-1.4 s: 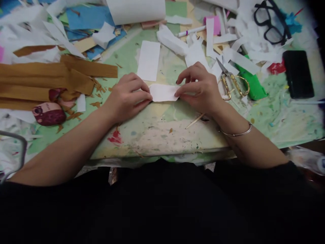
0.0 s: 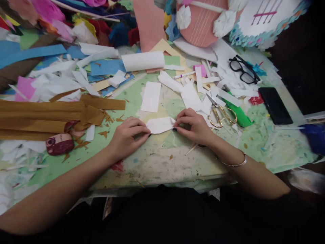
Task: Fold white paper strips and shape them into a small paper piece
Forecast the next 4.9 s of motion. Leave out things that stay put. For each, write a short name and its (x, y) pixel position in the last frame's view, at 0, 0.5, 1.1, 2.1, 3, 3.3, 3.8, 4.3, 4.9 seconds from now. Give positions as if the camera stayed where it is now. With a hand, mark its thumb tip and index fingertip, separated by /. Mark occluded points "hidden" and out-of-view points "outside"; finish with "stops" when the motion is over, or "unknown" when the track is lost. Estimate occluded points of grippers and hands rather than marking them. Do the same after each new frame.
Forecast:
left hand: (149, 133)/(151, 134) (148, 129)/(147, 131) (148, 129)/(146, 130) (158, 144)/(164, 130) (150, 145)/(154, 131) (148, 145)/(152, 132) (143, 146)/(149, 134) (143, 145)/(147, 135) (141, 147)/(148, 137)
right hand: (177, 127)/(176, 129) (176, 126)/(176, 128) (175, 126)/(176, 128) (172, 139)/(168, 132) (176, 139)/(171, 129) (179, 138)/(173, 129) (185, 130)/(173, 126) (186, 129)/(174, 126) (154, 116)/(148, 114)

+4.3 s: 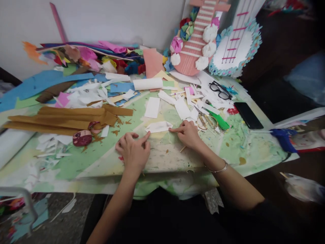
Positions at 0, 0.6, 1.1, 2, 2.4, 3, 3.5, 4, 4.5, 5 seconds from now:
folded white paper strip: (159, 127) (158, 128) (159, 128) (154, 121) (157, 124) stops
left hand: (145, 140)/(149, 134) (144, 142)/(149, 135) (145, 144)/(150, 137) (149, 133)/(142, 119) (148, 131)/(146, 124) (151, 125)/(152, 127) (150, 126)/(153, 127) (149, 127)/(148, 125) (150, 125)/(150, 127) (150, 126)/(149, 128)
right hand: (179, 131)/(170, 128) (155, 119)/(150, 118) (152, 129)/(147, 127) (168, 124)/(167, 119) (172, 125)/(166, 111) (170, 125)/(169, 123) (169, 123)/(167, 124) (169, 125)/(169, 125) stops

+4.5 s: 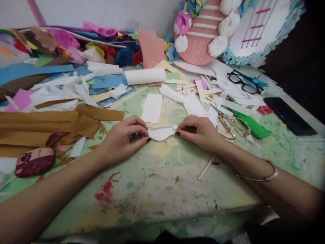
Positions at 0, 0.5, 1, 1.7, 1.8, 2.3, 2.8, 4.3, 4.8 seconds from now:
left hand: (148, 136)/(148, 139) (149, 137)/(146, 139) (148, 136)/(146, 139) (148, 137)/(146, 138) (147, 137)/(146, 136) (147, 136)/(146, 139) (148, 136)/(147, 136) (150, 147)/(157, 136) (145, 144)/(153, 138)
right hand: (179, 132)/(177, 133) (179, 133)/(178, 134) (179, 133)/(178, 134) (179, 134)/(178, 134) (180, 134)/(178, 133) (180, 134)/(172, 135) (180, 134)/(172, 135) (181, 144)/(173, 137) (181, 140)/(172, 136)

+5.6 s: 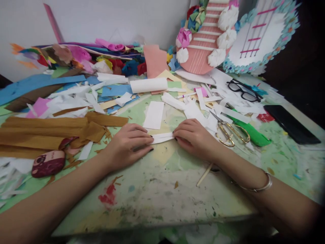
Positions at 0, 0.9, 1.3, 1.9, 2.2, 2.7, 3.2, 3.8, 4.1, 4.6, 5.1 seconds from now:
left hand: (150, 146)/(154, 143) (151, 135)/(149, 137) (150, 137)/(150, 138) (149, 137)/(156, 134) (151, 141)/(165, 143) (150, 140)/(159, 139) (147, 139)/(152, 137) (156, 148)/(164, 139) (155, 148)/(162, 139) stops
right hand: (178, 137)/(174, 139) (176, 133)/(174, 132) (177, 136)/(174, 134) (177, 135)/(177, 135) (180, 137)/(173, 138) (180, 136)/(173, 138) (179, 135)/(169, 135) (170, 143)/(168, 141) (171, 144)/(166, 139) (175, 138)/(170, 136) (176, 136)/(171, 137)

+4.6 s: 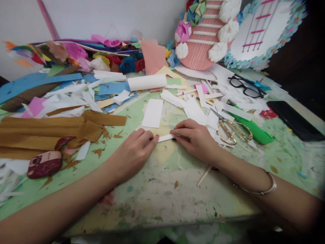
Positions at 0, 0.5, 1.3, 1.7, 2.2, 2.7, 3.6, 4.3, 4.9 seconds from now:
folded white paper strip: (164, 138) (163, 138) (159, 139) (157, 140) (157, 141) (158, 141) (159, 140) (161, 139) (157, 141)
left hand: (152, 146)/(159, 138) (152, 147)/(161, 138) (146, 158)/(155, 142) (149, 161)/(146, 144) (149, 158)/(141, 143) (154, 145)/(150, 139) (145, 143)/(143, 147) (147, 145)/(159, 145) (145, 149)/(153, 146)
right hand: (175, 136)/(170, 134) (175, 135)/(171, 136) (164, 158)/(164, 138) (167, 155)/(166, 136) (174, 149)/(173, 134) (174, 145)/(172, 135) (178, 143)/(172, 137) (176, 148)/(165, 138) (165, 161)/(159, 141)

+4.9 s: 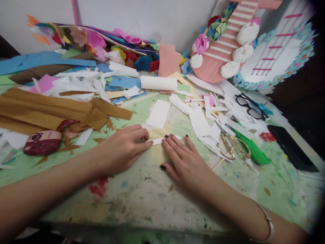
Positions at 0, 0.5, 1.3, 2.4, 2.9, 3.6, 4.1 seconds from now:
folded white paper strip: (159, 141) (156, 141) (157, 141) (156, 155) (155, 147) (159, 136) (179, 116)
right hand: (163, 163)/(161, 142) (177, 147)/(163, 141) (173, 141)/(165, 140) (155, 165)/(152, 162) (156, 162)/(158, 161) (166, 152)/(165, 149) (187, 128)/(187, 132)

